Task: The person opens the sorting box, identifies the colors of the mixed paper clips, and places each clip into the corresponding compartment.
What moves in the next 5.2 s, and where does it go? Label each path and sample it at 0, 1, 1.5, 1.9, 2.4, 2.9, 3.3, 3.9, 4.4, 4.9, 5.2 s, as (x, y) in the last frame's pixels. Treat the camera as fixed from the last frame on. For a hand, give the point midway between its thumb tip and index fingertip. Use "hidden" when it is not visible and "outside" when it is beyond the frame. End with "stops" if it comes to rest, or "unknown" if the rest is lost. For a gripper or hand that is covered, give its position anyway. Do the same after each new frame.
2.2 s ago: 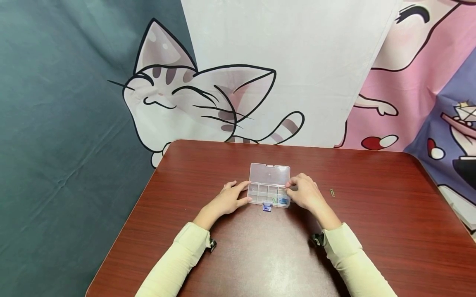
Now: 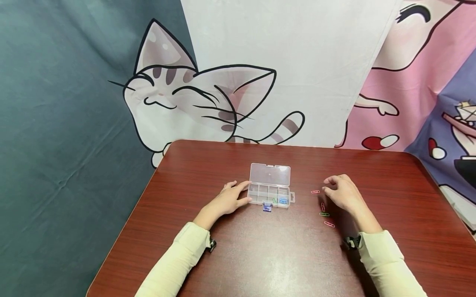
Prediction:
green paper clip: (333, 193) (333, 193) (332, 193) (332, 193) (330, 192) (328, 193) (328, 193) (325, 194) (321, 195) (317, 195) (313, 195)
right hand: (325, 187) (336, 190) (337, 194) (336, 196) (337, 199) (334, 198) (335, 198) (330, 197) (326, 198) (321, 198) (318, 198)

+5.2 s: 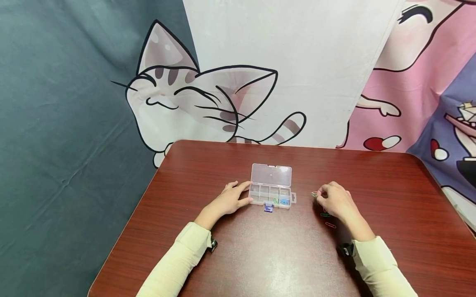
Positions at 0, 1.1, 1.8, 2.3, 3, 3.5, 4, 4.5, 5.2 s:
green paper clip: (315, 196) (298, 197) (289, 198) (283, 198) (277, 199) stops
right hand: (319, 199) (302, 200) (293, 199) (289, 199) (283, 199) (280, 200) (279, 200) (281, 197) (295, 194)

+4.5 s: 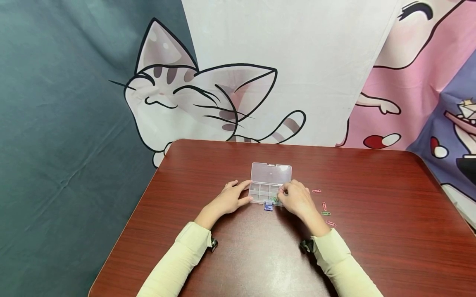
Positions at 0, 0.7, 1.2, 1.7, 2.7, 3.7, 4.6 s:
right hand: (282, 196) (296, 193) (309, 194) (319, 201) (330, 215) stops

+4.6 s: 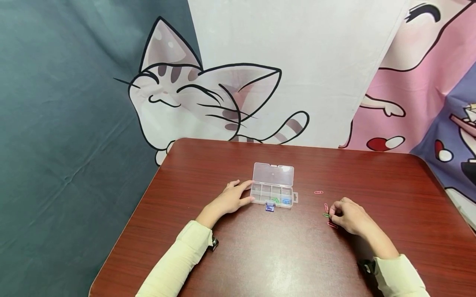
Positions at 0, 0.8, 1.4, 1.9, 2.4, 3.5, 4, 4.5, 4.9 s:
green paper clip: (327, 215) (326, 214) (319, 210) (314, 206) (307, 203) (290, 198) (284, 197) (279, 198) (278, 199)
right hand: (333, 219) (333, 218) (326, 213) (319, 210) (311, 206) (294, 199) (287, 198) (282, 199) (281, 199)

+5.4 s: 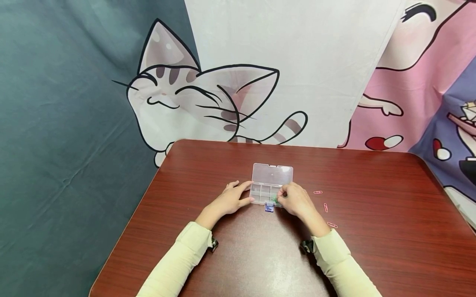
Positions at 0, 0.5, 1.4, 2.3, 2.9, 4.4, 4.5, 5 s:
pink paper clip: (332, 225) (332, 225) (332, 225) (332, 225) (332, 225) (325, 220) (324, 219) (316, 214)
right hand: (280, 200) (289, 194) (322, 197) (334, 221) (334, 226) (330, 223) (328, 222) (321, 217)

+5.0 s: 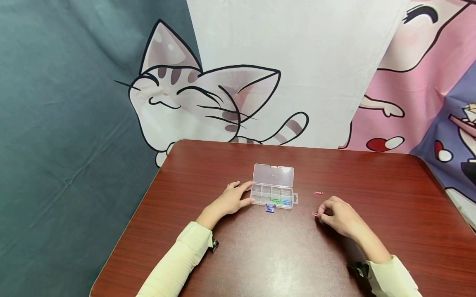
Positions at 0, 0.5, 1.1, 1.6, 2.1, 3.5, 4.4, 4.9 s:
pink paper clip: (317, 214) (310, 210) (303, 206) (297, 202) (290, 200) (271, 198) (267, 198) (266, 198)
right hand: (322, 218) (314, 214) (307, 208) (300, 205) (294, 203) (273, 199) (268, 198) (268, 198)

